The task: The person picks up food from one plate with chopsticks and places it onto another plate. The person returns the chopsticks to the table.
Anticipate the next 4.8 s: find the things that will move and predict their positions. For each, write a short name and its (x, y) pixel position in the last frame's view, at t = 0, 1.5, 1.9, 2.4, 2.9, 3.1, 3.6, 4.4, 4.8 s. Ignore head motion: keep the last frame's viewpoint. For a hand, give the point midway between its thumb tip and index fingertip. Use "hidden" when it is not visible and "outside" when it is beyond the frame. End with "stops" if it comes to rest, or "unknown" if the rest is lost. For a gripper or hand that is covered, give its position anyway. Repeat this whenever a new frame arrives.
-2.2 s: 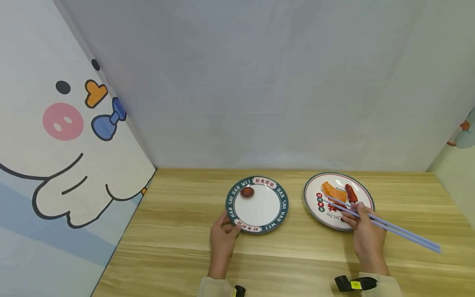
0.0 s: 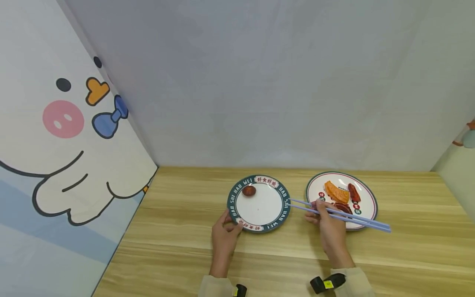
pair of light blue chopsticks: (341, 215) (318, 209) (311, 207) (305, 203) (298, 201) (296, 201) (292, 200) (283, 196) (279, 195)
right hand: (306, 197) (288, 194) (282, 192) (276, 190) (271, 190) (269, 190) (266, 189) (259, 187) (255, 186)

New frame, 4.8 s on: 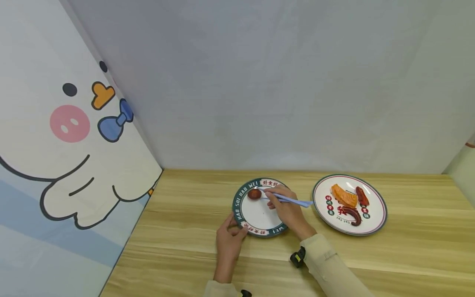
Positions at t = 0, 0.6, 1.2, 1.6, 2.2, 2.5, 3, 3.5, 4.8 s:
pair of light blue chopsticks: (285, 198) (280, 198) (283, 199) (278, 203) (279, 199) (286, 198) (293, 199) (297, 200) (319, 205)
round brown food piece: (255, 194) (255, 194) (252, 198) (251, 199) (252, 198) (253, 198) (254, 200) (257, 199) (271, 197)
right hand: (261, 189) (256, 192) (258, 193) (253, 197) (255, 194) (261, 191) (268, 191) (271, 191) (289, 190)

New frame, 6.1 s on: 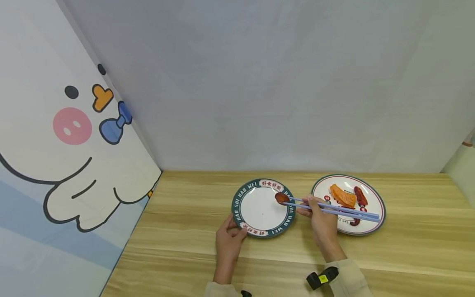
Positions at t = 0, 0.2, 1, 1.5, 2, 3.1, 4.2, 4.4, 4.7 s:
pair of light blue chopsticks: (331, 210) (334, 210) (348, 211) (354, 213) (362, 214) (378, 218) (386, 219) (381, 217) (375, 216)
round brown food piece: (282, 198) (284, 198) (296, 196) (301, 195) (307, 195) (323, 196) (334, 198) stops
right hand: (300, 193) (302, 192) (314, 192) (320, 191) (331, 190) (341, 193) (346, 196) (344, 196) (341, 197)

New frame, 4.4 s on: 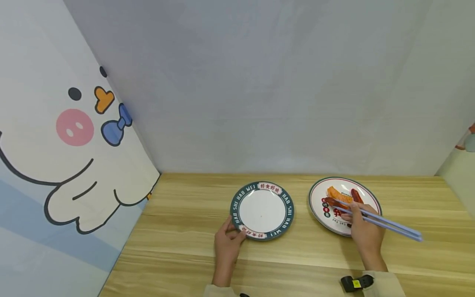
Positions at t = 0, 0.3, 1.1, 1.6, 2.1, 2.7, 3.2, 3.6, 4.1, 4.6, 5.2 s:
pair of light blue chopsticks: (376, 219) (371, 218) (374, 222) (382, 227) (374, 228) (354, 230) (341, 232) (334, 234) (327, 236) (323, 242) (320, 248)
right hand: (341, 198) (338, 199) (339, 201) (343, 203) (334, 203) (315, 210) (307, 213) (302, 215) (300, 218) (295, 222) (293, 227)

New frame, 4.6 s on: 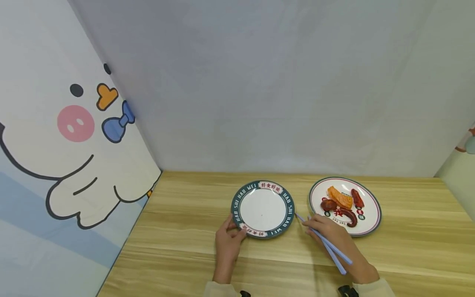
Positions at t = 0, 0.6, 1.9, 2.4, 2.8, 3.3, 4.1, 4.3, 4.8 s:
pair of light blue chopsticks: (324, 241) (321, 248) (307, 256) (303, 256) (303, 257) (308, 254) (305, 254) stops
right hand: (296, 221) (293, 226) (291, 236) (290, 236) (290, 234) (303, 238) (297, 237) stops

